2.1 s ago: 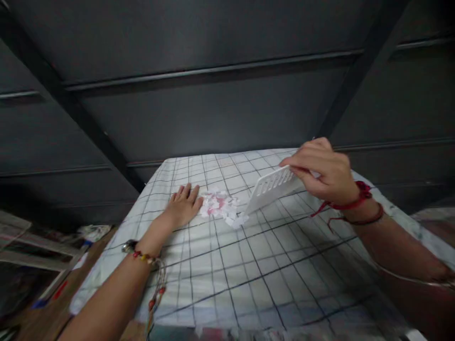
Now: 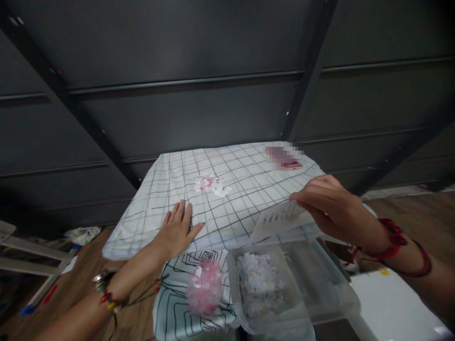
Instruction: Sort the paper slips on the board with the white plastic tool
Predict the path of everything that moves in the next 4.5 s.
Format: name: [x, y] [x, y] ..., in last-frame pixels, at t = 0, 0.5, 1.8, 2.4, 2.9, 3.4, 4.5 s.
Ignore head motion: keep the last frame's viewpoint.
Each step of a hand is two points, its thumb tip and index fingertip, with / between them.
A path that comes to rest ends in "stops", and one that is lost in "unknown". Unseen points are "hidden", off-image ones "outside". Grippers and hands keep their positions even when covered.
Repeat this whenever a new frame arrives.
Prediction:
white slotted plastic tool: [282, 221] [272, 196] [238, 182] [236, 179] [241, 184] [240, 191] [209, 236]
small bunch of white paper slips: hidden hidden [222, 196] [223, 200] [224, 201] [224, 206] [204, 251]
right hand: [305, 203]/[293, 207] [292, 183]/[284, 184] [256, 172]/[244, 171] [258, 172]/[244, 170] [258, 175]/[247, 175] [252, 183]/[244, 186] [229, 233]/[219, 235]

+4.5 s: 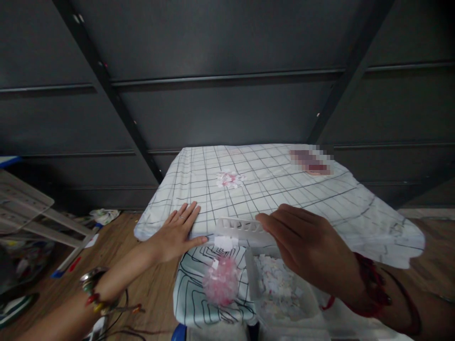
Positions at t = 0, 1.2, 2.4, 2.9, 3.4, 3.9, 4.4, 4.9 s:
white slotted plastic tool: [240, 228] [278, 198] [283, 206] stops
small bunch of white paper slips: [225, 243] [219, 274] [219, 274] [214, 276] stops
left hand: [205, 239]/[199, 208] [213, 246]/[213, 219] [207, 279]/[213, 264] [211, 281]/[214, 267] [212, 281]/[214, 275] [212, 276]/[214, 278] [209, 276]/[212, 279] [206, 276]/[210, 278]
right hand: [273, 227]/[258, 228] [295, 212]/[285, 210] [236, 271]/[234, 274] [217, 277]/[218, 269] [222, 270]/[220, 271] [224, 266]/[226, 270] [229, 267]/[231, 274] [226, 267]/[226, 273]

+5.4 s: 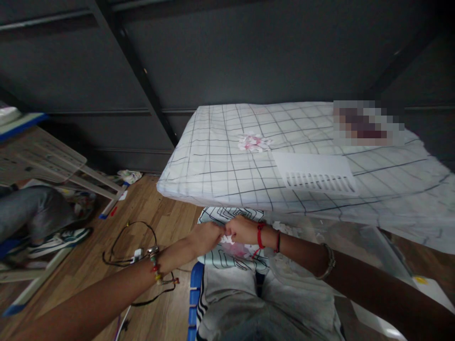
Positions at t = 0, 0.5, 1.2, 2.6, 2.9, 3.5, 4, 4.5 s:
small bunch of white paper slips: [227, 237] [225, 237] [228, 231] [221, 228] [225, 226] [227, 227] [227, 232] [231, 234]
left hand: [219, 237]/[222, 244] [217, 235]/[219, 239] [224, 231]/[226, 232] [215, 226]/[215, 228] [224, 226]/[223, 229] [225, 227]/[224, 230] [223, 235]/[223, 239] [228, 236]/[228, 239]
right hand: [227, 239]/[229, 237] [225, 242]/[225, 235] [232, 229]/[231, 229] [230, 229]/[231, 233] [232, 223]/[230, 227] [246, 235]/[244, 235] [249, 249]/[248, 247] [250, 238]/[252, 243]

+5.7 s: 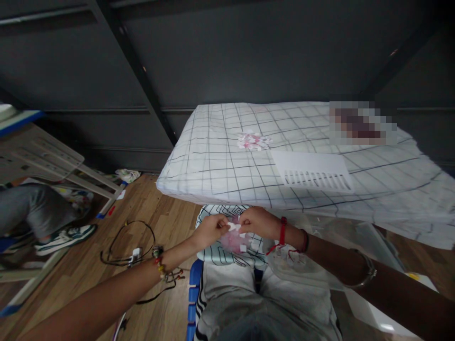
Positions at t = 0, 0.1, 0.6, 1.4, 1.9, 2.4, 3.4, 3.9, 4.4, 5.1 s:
small bunch of white paper slips: [232, 226] [232, 225] [233, 223] [230, 226] [229, 229] [229, 228] [221, 222] [219, 223] [219, 222] [227, 222]
left hand: [229, 227]/[228, 231] [227, 225]/[227, 229] [232, 226]/[231, 230] [232, 227]/[226, 231] [227, 231]/[225, 235] [227, 230]/[224, 234] [219, 222]/[219, 226] [217, 222]/[217, 226] [217, 222]/[217, 226] [225, 222]/[223, 226]
right hand: [239, 231]/[242, 233] [238, 230]/[242, 234] [237, 226]/[239, 229] [236, 223]/[235, 226] unknown

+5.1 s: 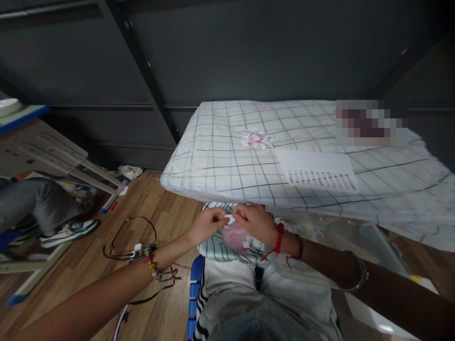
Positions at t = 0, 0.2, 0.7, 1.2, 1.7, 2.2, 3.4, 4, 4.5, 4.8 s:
small bunch of white paper slips: [230, 219] [231, 218] [234, 229] [231, 228] [257, 146] hidden hidden hidden hidden hidden
left hand: [228, 219]/[226, 223] [230, 218]/[229, 223] [231, 230]/[231, 235] [228, 229]/[227, 233] [250, 149]/[251, 152] [246, 144]/[248, 148] [245, 246]/[246, 247] [245, 238]/[245, 240] [242, 205]/[242, 205] [251, 147]/[249, 149]
right hand: [234, 214]/[235, 218] [235, 214]/[236, 217] [254, 235]/[254, 236] [251, 235]/[251, 236] [265, 148]/[264, 149] [263, 185]/[258, 189] [239, 223]/[238, 215] [254, 217]/[250, 222] [255, 218]/[262, 224] [267, 143]/[265, 141]

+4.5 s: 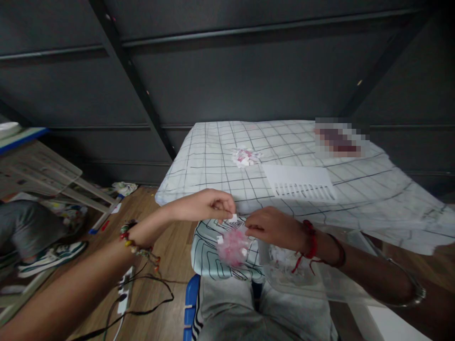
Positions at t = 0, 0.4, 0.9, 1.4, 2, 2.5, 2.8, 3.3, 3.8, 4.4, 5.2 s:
white slotted plastic tool: [300, 183] [300, 183] [297, 181] [293, 177] [301, 169] [311, 182] [315, 183] [269, 140] [265, 146] stops
left hand: [232, 219]/[232, 220] [240, 164]/[239, 166] [226, 153]/[222, 150] [226, 154]/[223, 152] stops
right hand: [246, 231]/[253, 237] [254, 161]/[252, 159] [302, 175]/[296, 164] [300, 193]/[291, 183] [313, 179]/[292, 179] [328, 192]/[306, 188] [329, 195]/[310, 191] [281, 136]/[266, 139] [282, 145]/[267, 145] [284, 145]/[270, 146] [286, 145]/[272, 146]

